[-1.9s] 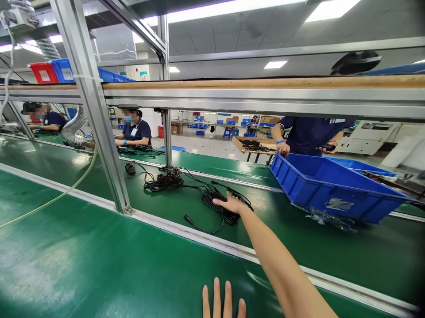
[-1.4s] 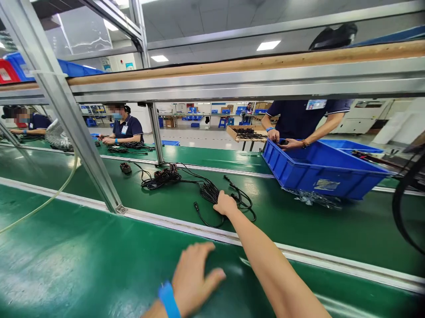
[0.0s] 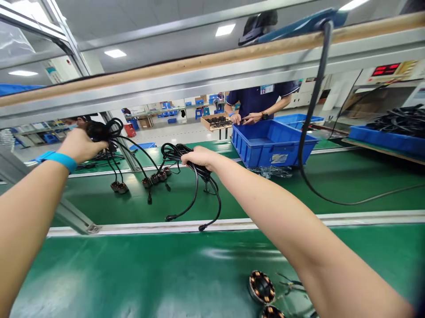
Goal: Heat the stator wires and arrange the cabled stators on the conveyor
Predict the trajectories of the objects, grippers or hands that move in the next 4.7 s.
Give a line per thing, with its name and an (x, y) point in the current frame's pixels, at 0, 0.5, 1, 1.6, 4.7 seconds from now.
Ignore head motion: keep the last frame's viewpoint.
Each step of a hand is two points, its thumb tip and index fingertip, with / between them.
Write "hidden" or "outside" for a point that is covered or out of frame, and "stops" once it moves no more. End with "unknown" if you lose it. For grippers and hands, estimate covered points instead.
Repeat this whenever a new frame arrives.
bunch of black cables with stators: (183, 157) (233, 156) (361, 287) (349, 247) outside
right hand: (183, 163)/(187, 161) (242, 169)/(244, 168) (345, 242)/(304, 245) (367, 262)/(309, 220) unknown

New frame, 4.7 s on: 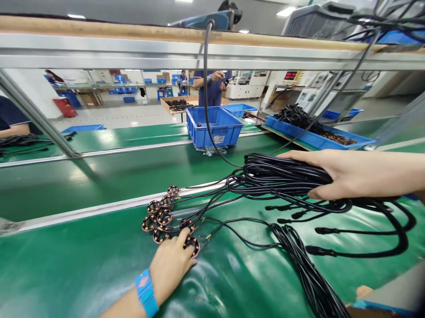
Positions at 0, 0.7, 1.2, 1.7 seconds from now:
bunch of black cables with stators: (286, 179) (293, 188) (305, 205) (314, 217)
left hand: (192, 262)/(190, 256) (197, 251)/(192, 241) (171, 302)/(167, 288) (158, 262)/(157, 241)
right hand: (310, 190)/(273, 165) (321, 203)/(278, 168) unknown

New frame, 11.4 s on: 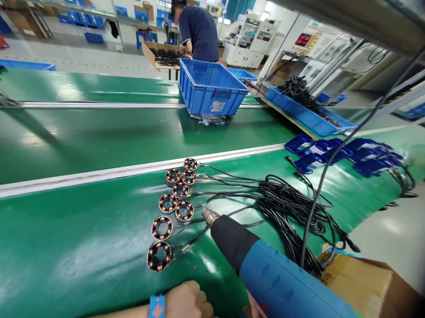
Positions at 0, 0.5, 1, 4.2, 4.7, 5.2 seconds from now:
blue heat gun: hidden hidden (304, 254) (301, 215) (272, 190) (272, 188)

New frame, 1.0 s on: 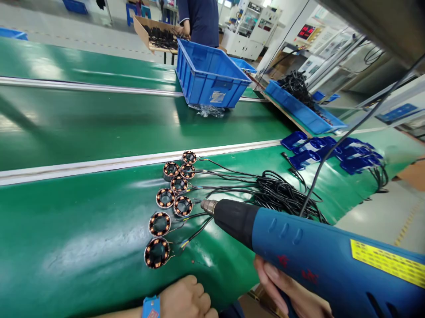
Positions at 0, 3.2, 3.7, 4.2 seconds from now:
blue heat gun: (309, 252) (305, 212) (278, 188) (278, 185)
right hand: (264, 261)/(276, 302) (261, 226)/(258, 246) (239, 200)/(242, 224) (240, 200)/(244, 223)

